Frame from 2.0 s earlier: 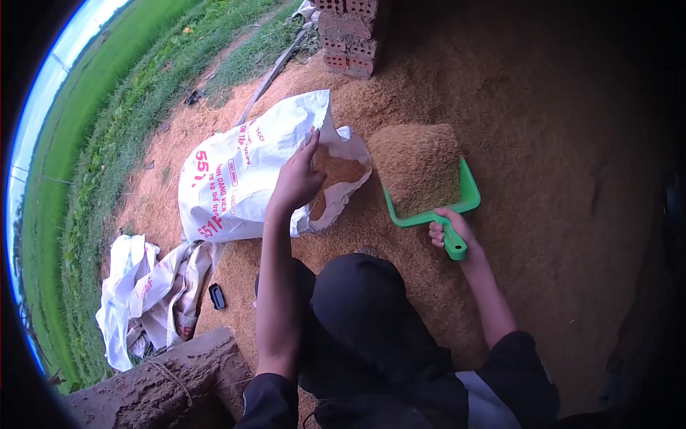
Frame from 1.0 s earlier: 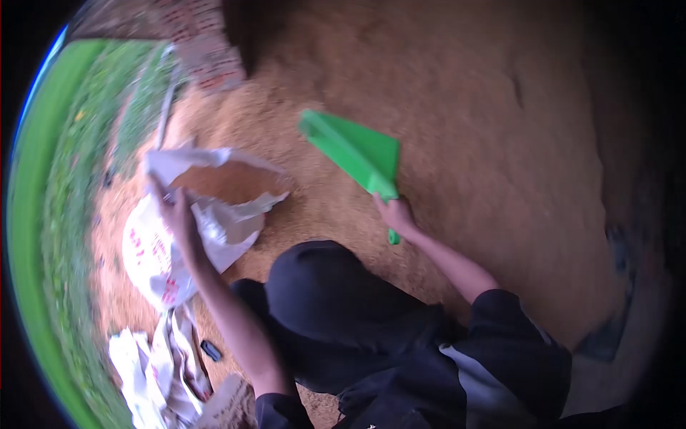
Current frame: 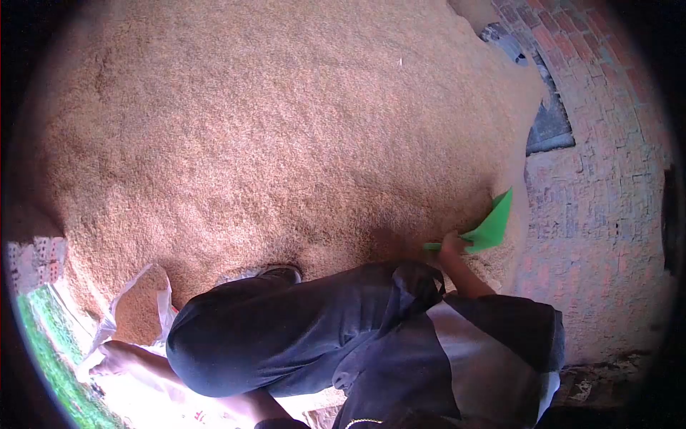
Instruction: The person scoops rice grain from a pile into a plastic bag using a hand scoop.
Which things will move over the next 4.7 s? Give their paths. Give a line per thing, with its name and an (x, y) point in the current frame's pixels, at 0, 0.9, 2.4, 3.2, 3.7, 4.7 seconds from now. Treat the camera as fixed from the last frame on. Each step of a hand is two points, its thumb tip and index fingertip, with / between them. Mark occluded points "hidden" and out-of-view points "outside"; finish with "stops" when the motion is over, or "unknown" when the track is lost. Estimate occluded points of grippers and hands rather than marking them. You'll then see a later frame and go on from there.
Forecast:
green plastic hand scoop: (488, 228) (282, 115) (210, 110) (257, 215) (153, 192) (116, 339)
white woven sack with red print: (135, 345) (133, 355) (138, 380) (139, 389) (136, 399) (152, 422)
right hand: (452, 231)/(473, 241) (257, 168)/(286, 158) (209, 162)/(221, 156) (284, 225)/(288, 230) (153, 194)/(157, 197) (143, 328)/(123, 315)

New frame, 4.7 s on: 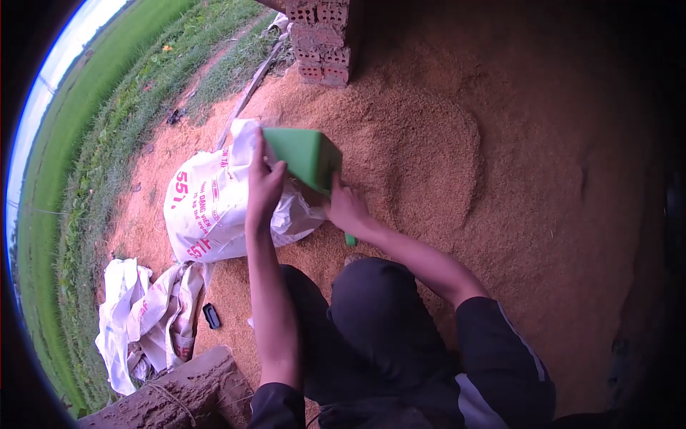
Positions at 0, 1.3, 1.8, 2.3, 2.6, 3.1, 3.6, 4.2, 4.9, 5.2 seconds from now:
green plastic hand scoop: (307, 159) (388, 133) (375, 181) (385, 165) (452, 255) (447, 189) (453, 142) (326, 154) (562, 392) (544, 380)
white woven sack with red print: (230, 198) (266, 174) (253, 179) (261, 189) (283, 182) (316, 175) (315, 172) (269, 192) (299, 190) (312, 190)
left hand: (281, 163)/(259, 126) (284, 168)/(271, 127) (306, 173)/(294, 132) (282, 163)/(257, 131) (298, 162)/(282, 123) (311, 150)/(298, 120) (311, 158)/(303, 122) (304, 156)/(284, 127) (303, 155)/(283, 128) (310, 151)/(291, 124)
right hand: (329, 192)/(339, 170) (377, 133)/(376, 137) (373, 199)/(374, 206) (381, 211)/(385, 208) (451, 278)/(450, 283) (445, 193)/(446, 199) (449, 140)/(449, 144) (335, 213)/(338, 212) (539, 380)/(537, 385) (523, 370)/(529, 389)

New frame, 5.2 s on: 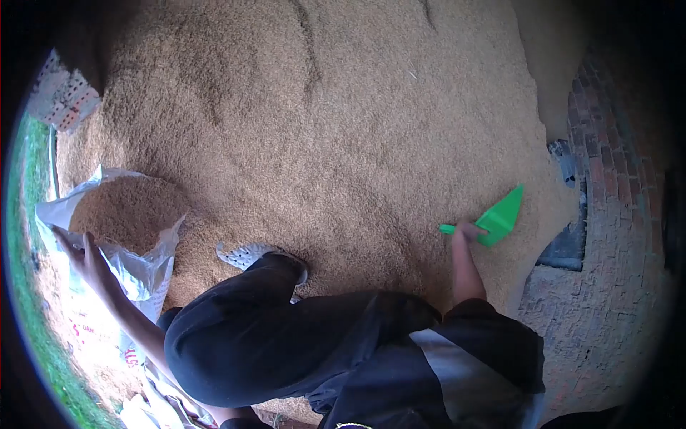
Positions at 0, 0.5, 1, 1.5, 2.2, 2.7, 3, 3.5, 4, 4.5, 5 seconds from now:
green plastic hand scoop: (498, 219) (383, 120) (298, 64) (519, 291) (497, 246) (459, 160) (350, 94) (314, 109) (244, 152) (205, 96) (164, 190)
white woven sack with red print: (116, 257) (106, 261) (108, 273) (109, 260) (110, 254) (109, 264) (109, 272) (96, 289) (91, 298) (86, 307) (86, 306)
left hand: (82, 231)/(55, 225) (83, 232)/(54, 226) (85, 242)/(53, 236) (83, 238)/(54, 229) (79, 230)/(52, 224) (79, 234)/(50, 229) (77, 245)/(47, 240) (84, 254)/(50, 240) unknown
right hand: (469, 219)/(489, 234) (346, 148)/(377, 153) (291, 121)/(291, 128) (488, 262)/(488, 271) (471, 232)/(479, 252) (421, 165)/(437, 178) (310, 134)/(337, 133) (314, 154)/(313, 156) (252, 147)/(252, 153) (200, 98)/(203, 102) (172, 219)/(176, 219)

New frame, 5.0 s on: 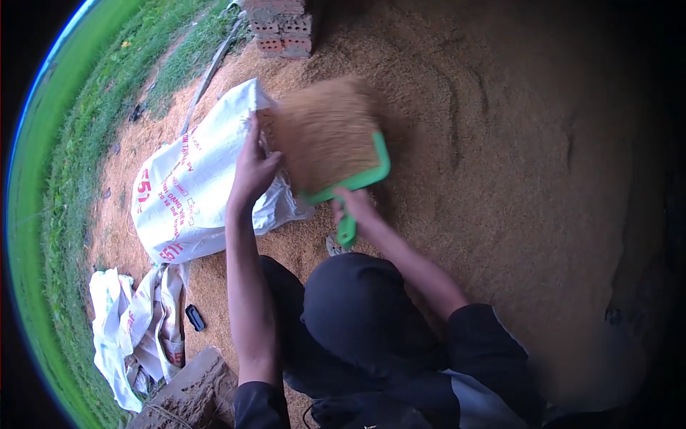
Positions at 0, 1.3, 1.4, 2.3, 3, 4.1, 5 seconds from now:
green plastic hand scoop: (345, 166) (377, 190) (378, 187) (357, 140) (285, 139) (424, 126) (398, 97)
white woven sack with red print: (209, 180) (218, 175) (217, 172) (204, 178) (189, 197) (219, 153) (204, 173)
left hand: (275, 154)/(253, 111) (262, 142)/(234, 104) (261, 143)/(233, 105) (270, 149)/(245, 109) (219, 154)/(189, 132) (255, 135)/(230, 105) (268, 146)/(246, 112)
right hand: (335, 190)/(337, 193) (376, 203)/(380, 209) (377, 207)/(381, 213) (357, 164)/(361, 172) (322, 172)/(328, 162) (423, 128)/(424, 134) (398, 114)/(401, 119)

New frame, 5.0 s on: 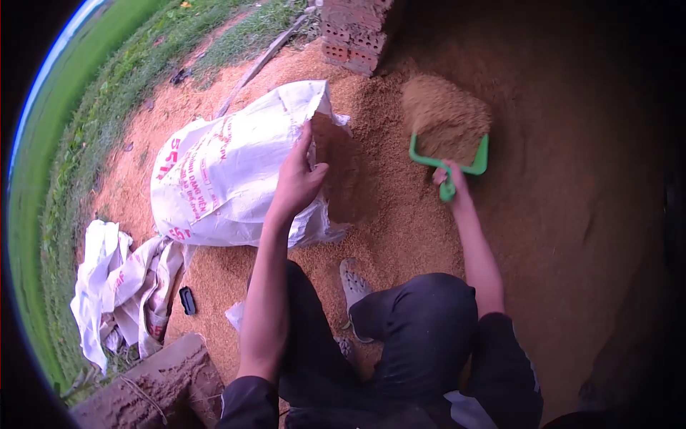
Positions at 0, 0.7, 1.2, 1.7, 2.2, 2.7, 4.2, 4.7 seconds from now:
green plastic hand scoop: (449, 144) (311, 146) (465, 192) (480, 202) (502, 129) (496, 121) (312, 119) (289, 121)
white woven sack with red print: (244, 172) (211, 201) (248, 172) (288, 136) (315, 122) (319, 135) (251, 165) (257, 164)
left hand: (319, 164)/(305, 121) (273, 144)/(238, 120) (315, 142)/(297, 106) (306, 143)/(298, 104) (321, 144)/(312, 97) (318, 145)/(321, 98) (237, 111)/(226, 70) (217, 92)/(205, 63)
right hand: (444, 160)/(446, 167) (346, 201)/(357, 177) (454, 226)/(449, 231) (471, 212)/(471, 219) (498, 130)/(499, 135) (491, 116)/(492, 122) (319, 147)/(324, 151) (336, 164)/(339, 140)

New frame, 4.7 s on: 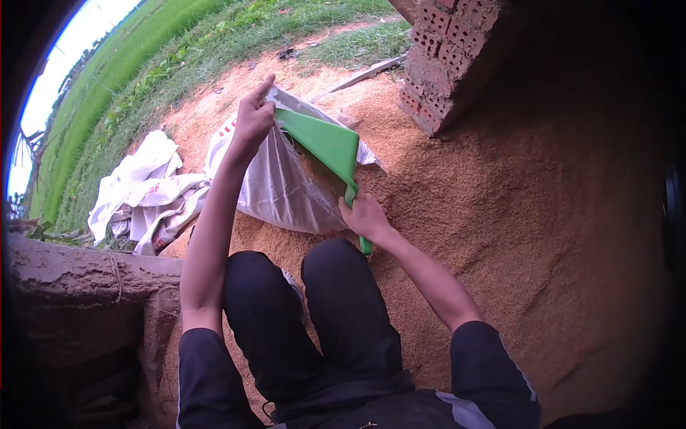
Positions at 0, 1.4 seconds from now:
green plastic hand scoop: (325, 148) (477, 196)
white woven sack with red print: (279, 172) (311, 161)
left hand: (271, 106)/(273, 76) (314, 155)/(340, 125)
right hand: (343, 200)/(360, 182) (470, 206)/(469, 212)

